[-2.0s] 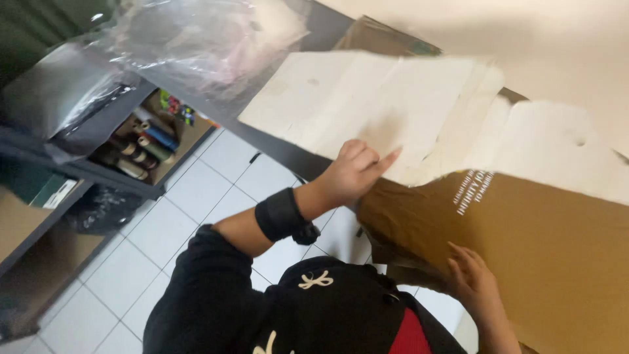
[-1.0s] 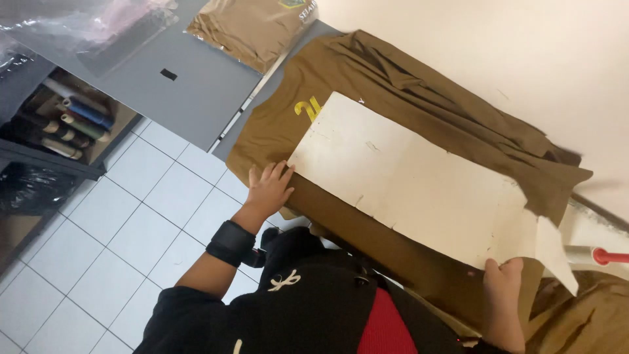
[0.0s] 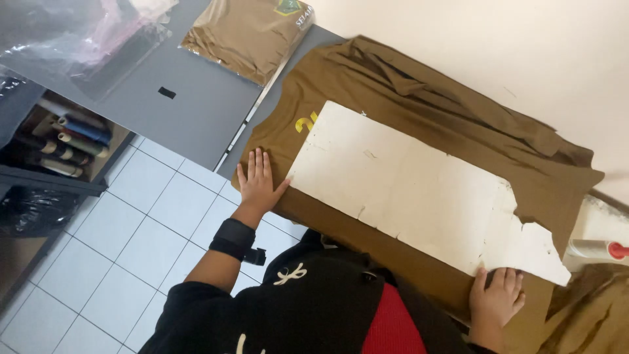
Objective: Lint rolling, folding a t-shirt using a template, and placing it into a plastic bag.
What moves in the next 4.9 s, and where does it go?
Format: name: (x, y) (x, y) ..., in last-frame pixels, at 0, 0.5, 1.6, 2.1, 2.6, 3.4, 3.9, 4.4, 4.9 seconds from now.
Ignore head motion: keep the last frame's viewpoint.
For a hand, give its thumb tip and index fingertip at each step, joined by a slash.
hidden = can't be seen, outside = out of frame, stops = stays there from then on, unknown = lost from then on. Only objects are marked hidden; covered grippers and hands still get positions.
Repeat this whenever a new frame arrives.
white cardboard folding template: (418, 192) (408, 188) (392, 171) (412, 170) (413, 174) (384, 176) stops
brown long-sleeved t-shirt: (432, 152) (432, 152) (432, 152) (432, 152) (432, 152) (432, 152) (432, 152) (432, 152) (402, 208)
left hand: (290, 179)/(264, 151) (284, 177)/(267, 152) (282, 164)/(270, 141) (294, 163)/(285, 138) (287, 164)/(282, 137) (275, 171)/(259, 146) (276, 167)/(266, 162) (264, 161)/(257, 152) (256, 201)/(250, 190)
right hand: (482, 269)/(502, 266) (480, 270)/(497, 266) (447, 250)/(457, 240) (463, 246)/(474, 240) (459, 246)/(475, 241) (447, 249)/(462, 234) (446, 245)/(462, 236) (457, 256)/(477, 246) (504, 348)/(505, 344)

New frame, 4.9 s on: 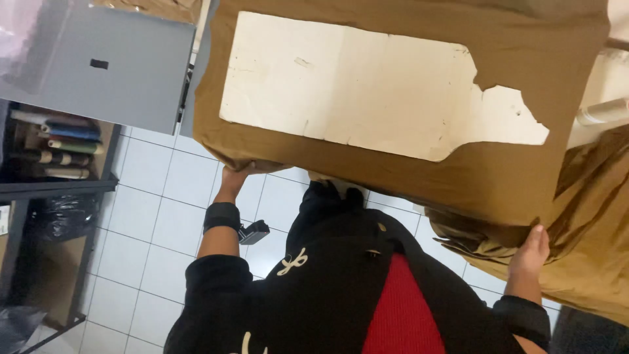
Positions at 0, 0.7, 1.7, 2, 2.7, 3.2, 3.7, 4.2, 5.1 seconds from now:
brown long-sleeved t-shirt: (398, 118) (386, 140) (388, 146) (395, 159) (398, 115) (424, 106) (418, 123) (391, 95) (375, 77)
left hand: (250, 164)/(241, 155) (284, 218)/(277, 209) (212, 227)/(222, 217) (152, 204)/(158, 193) outside (278, 155)/(285, 132) (236, 129)/(234, 109) (263, 150)/(264, 129) (267, 151)/(269, 129)
right hand: (540, 227)/(541, 223) (514, 228)/(518, 230) (552, 206)/(557, 195) (587, 175)/(577, 169) (581, 130)/(609, 122) (494, 188)/(506, 164) (536, 196)/(547, 183) (342, 121)/(339, 94) outside

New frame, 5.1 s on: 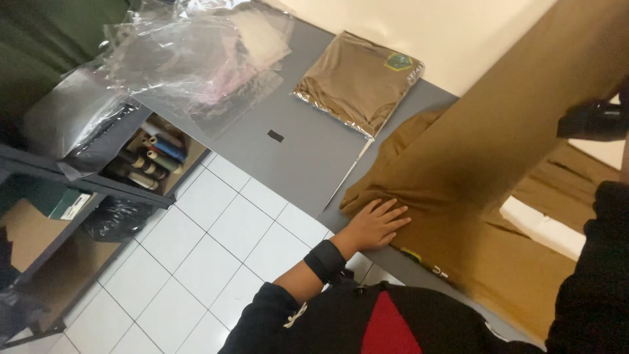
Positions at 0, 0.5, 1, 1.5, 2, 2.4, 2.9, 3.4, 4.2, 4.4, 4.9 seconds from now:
brown long-sleeved t-shirt: (501, 216) (519, 268) (561, 269) (541, 262) (541, 261) (533, 254) (540, 252) (521, 246) (509, 245) (530, 254) (553, 265)
left hand: (394, 234)/(408, 219) (397, 233)/(403, 203) (406, 184)/(407, 150) (395, 201)/(412, 174) (405, 235)/(391, 191) (408, 234)/(393, 191) (417, 232)/(398, 192) (413, 228)/(393, 195) (407, 234)/(408, 210) (411, 233)/(411, 207) (417, 232)/(412, 204)

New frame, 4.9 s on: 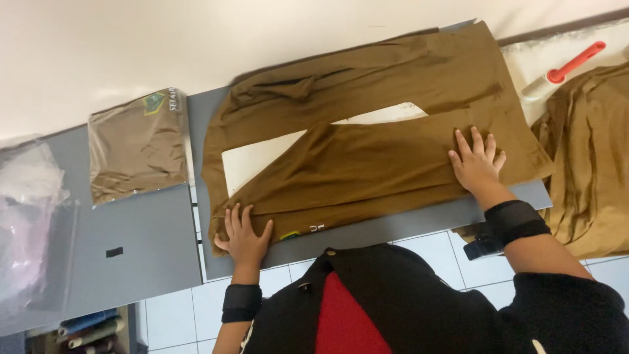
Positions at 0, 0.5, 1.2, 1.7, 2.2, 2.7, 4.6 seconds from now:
brown long-sleeved t-shirt: (374, 157) (366, 161) (378, 173) (365, 165) (363, 166) (370, 173) (367, 160)
left hand: (271, 223)/(250, 207) (265, 228)/(246, 209) (260, 236)/(236, 227) (266, 244)/(244, 235) (261, 240)/(240, 232) (255, 229)/(233, 220) unknown
right hand: (450, 154)/(458, 132) (473, 185)/(491, 154) (446, 96)/(452, 71) (425, 91)/(430, 58) (438, 73)/(442, 59) (420, 123)/(417, 113) (522, 138)/(515, 129)

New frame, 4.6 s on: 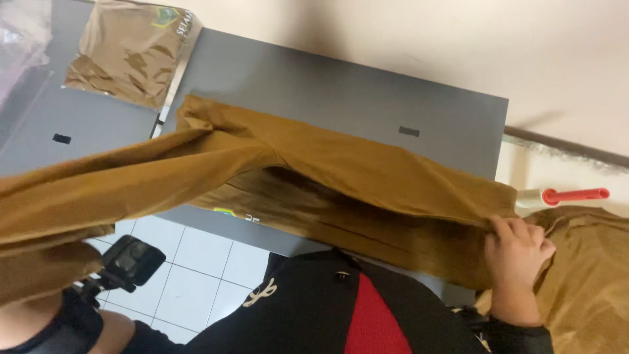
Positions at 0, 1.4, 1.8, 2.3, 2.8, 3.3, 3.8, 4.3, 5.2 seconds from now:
brown long-sleeved t-shirt: (344, 187) (334, 189) (342, 187) (335, 187) (306, 190) (309, 192) (339, 185) (350, 190) (319, 181)
right hand: (497, 231)/(495, 220) (440, 259)/(438, 235) (447, 260)/(444, 238) (435, 251)/(434, 235) (218, 307)/(235, 264) outside outside (491, 223)/(493, 214) (450, 223)/(449, 209)

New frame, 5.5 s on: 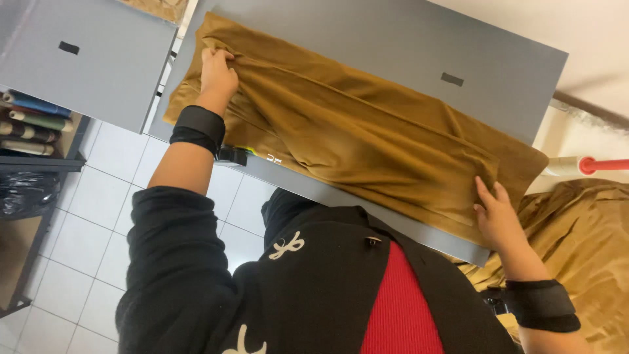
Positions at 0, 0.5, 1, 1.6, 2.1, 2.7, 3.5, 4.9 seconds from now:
brown long-sleeved t-shirt: (354, 123) (361, 127) (388, 152) stops
lint roller with red handle: (587, 166) (587, 166) (619, 227) (434, 223) (478, 233) (529, 252) (594, 234) outside
left hand: (234, 71)/(229, 55) (280, 135)/(274, 101) (268, 151)/(261, 117) (258, 173)/(253, 140) (256, 170)/(249, 137) (255, 170)/(247, 137) (251, 173)/(246, 143) (253, 159)/(242, 135)
right hand: (477, 206)/(477, 178) (601, 168)/(595, 141) (591, 240)/(604, 230) (427, 238)/(433, 227) (471, 236)/(483, 233) (517, 248)/(529, 250) (551, 242)/(583, 226) outside

